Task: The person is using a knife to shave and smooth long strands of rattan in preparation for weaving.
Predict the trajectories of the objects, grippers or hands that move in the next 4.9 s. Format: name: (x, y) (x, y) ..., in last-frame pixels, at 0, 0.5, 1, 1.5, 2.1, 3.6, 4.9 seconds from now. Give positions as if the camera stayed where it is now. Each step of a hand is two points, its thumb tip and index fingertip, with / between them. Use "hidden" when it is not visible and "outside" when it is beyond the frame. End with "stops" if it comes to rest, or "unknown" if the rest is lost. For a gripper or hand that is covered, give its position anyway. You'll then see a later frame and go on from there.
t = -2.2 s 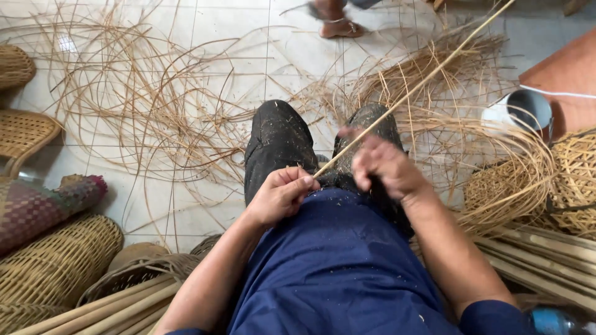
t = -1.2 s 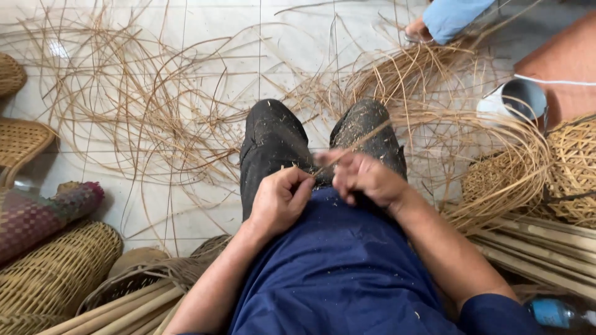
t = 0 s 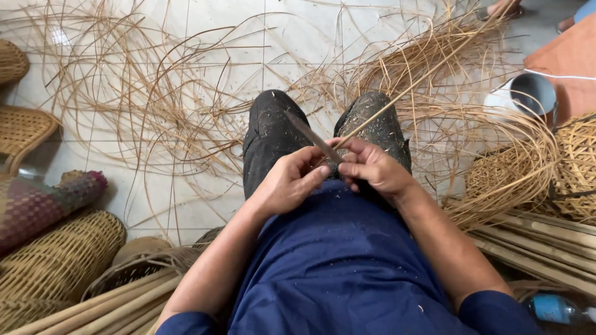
pointed knife with dark handle: (330, 154) (321, 157) (319, 160) (330, 154) (334, 148) (322, 160) (343, 143)
left hand: (326, 172)/(330, 161) (328, 162)/(331, 165) (330, 164)/(327, 172) (321, 168)/(327, 157) (317, 162)/(320, 158) (323, 166)/(321, 165) (323, 164)/(324, 158)
right hand: (341, 167)/(330, 141) (332, 175)/(324, 139) (329, 177)/(318, 143) (341, 171)/(330, 144) (338, 166)/(334, 150) (332, 177)/(321, 145) (333, 155)/(342, 155)

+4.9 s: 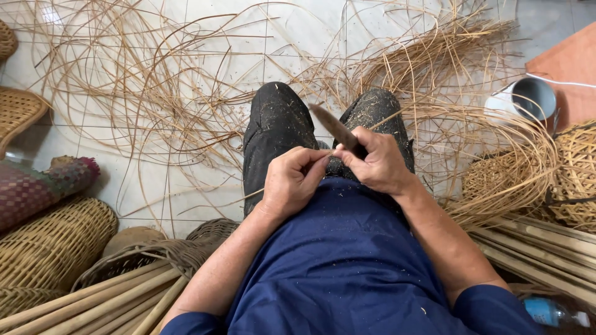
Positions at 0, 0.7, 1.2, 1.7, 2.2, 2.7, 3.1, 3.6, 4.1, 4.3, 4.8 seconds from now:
pointed knife with dark handle: (347, 140) (389, 122) (385, 112) (355, 150) (347, 152) (350, 153) (362, 146) (389, 122) (416, 107) (341, 159) (336, 156)
long thin rattan strand: (374, 127) (369, 117) (366, 119) (371, 122) (368, 126) (365, 127) (342, 147) (357, 130) (358, 126) (360, 139) (360, 138)
left hand: (327, 160)/(328, 154) (307, 165)/(313, 164) (312, 168)/(314, 177) (317, 171)/(320, 176) (312, 177)/(312, 180) (318, 168)/(315, 169) (318, 170)/(315, 170) (313, 176)/(313, 179) (308, 174)/(308, 180) (323, 171)/(324, 174) (320, 176)/(321, 175)
right hand: (336, 151)/(345, 152) (386, 127)/(377, 106) (386, 128)/(380, 106) (356, 156)/(342, 130) (359, 164)/(347, 145) (353, 160)/(338, 137) (363, 150)/(348, 129) (387, 133)/(377, 107) (416, 114)/(409, 90) (350, 173)/(331, 147) (347, 171)/(336, 148)

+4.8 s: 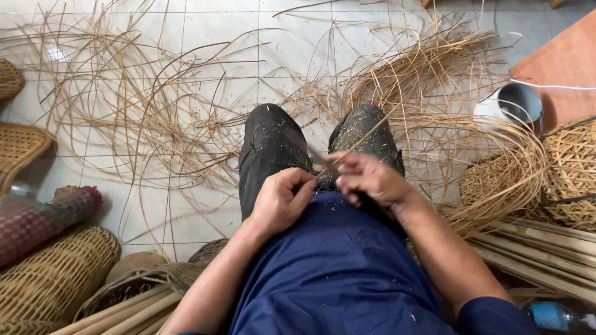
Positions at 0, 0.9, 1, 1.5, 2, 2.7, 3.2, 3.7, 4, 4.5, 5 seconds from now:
pointed knife with dark handle: (330, 166) (323, 162) (323, 162) (321, 163) (348, 139) (392, 112) (382, 136) (424, 118) (351, 165) (345, 160) (359, 153)
long thin rattan strand: (352, 148) (351, 136) (351, 135) (348, 136) (335, 145) (338, 141) (344, 147) (348, 147) (336, 162) stops
left hand: (315, 187)/(315, 185) (333, 167)/(337, 171) (333, 165)/(334, 173) (335, 165)/(335, 167) (316, 162)/(319, 158) (311, 169)/(317, 164) (315, 175)/(321, 170) (314, 176)/(320, 173) (319, 177)/(326, 168) (319, 176)/(324, 166) (312, 179)/(318, 180)
right hand: (341, 180)/(329, 158) (335, 177)/(324, 151) (334, 177)/(325, 149) (331, 178)/(321, 153) (355, 161)/(355, 132) (391, 128)/(394, 100) (379, 142)/(367, 126) (424, 119)/(418, 93) (359, 173)/(345, 148) (355, 170)/(339, 142) (357, 157)/(344, 136)

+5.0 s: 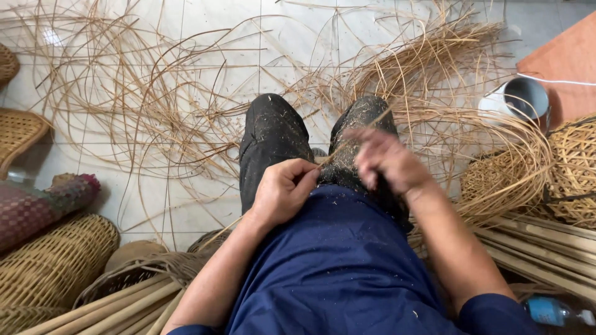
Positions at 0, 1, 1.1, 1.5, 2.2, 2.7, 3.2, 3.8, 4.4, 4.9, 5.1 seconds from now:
pointed knife with dark handle: (361, 149) (363, 138) (334, 163) (354, 154) (374, 140) (355, 143) (376, 119) (329, 167) (374, 135) (406, 122) (357, 150)
right hand: (360, 153)/(346, 131) (369, 149)/(353, 127) (344, 173)/(330, 150) (352, 168)/(330, 136) (371, 145)/(360, 120) (364, 154)/(349, 130) (379, 137)/(373, 111) (339, 181)/(323, 152) (371, 138)/(357, 113) (405, 112)/(395, 93) (359, 159)/(337, 128)

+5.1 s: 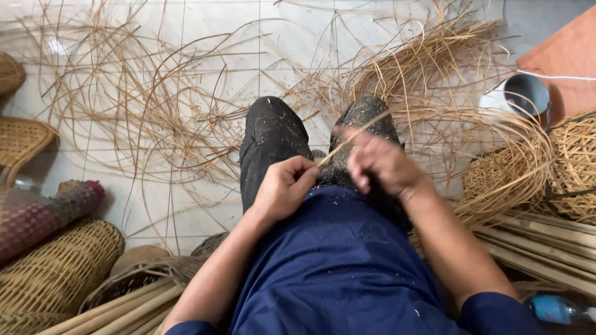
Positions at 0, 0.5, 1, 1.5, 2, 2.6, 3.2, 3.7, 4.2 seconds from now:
pointed knife with dark handle: (354, 151) (326, 166) (337, 154) (327, 157) (327, 155) (358, 136) (340, 156) (402, 126) (398, 121)
long thin rattan strand: (335, 151) (338, 156) (340, 156) (347, 138) (346, 133) (337, 142) (331, 160) (344, 139) (350, 134)
left hand: (314, 172)/(318, 174) (315, 179)/(319, 180) (332, 189)/(325, 154) (338, 163)/(341, 168) (329, 165)/(328, 171) (320, 163)/(325, 161) (323, 167)/(327, 161) (314, 165)/(320, 162) (303, 173)/(308, 173)
right hand: (356, 160)/(334, 129) (338, 178)/(322, 154) (350, 167)/(338, 146) (336, 170)/(324, 142) (332, 170)/(325, 140) (352, 156)/(351, 140) (336, 162)/(339, 164) (392, 118)/(390, 122) (395, 118)/(385, 102)

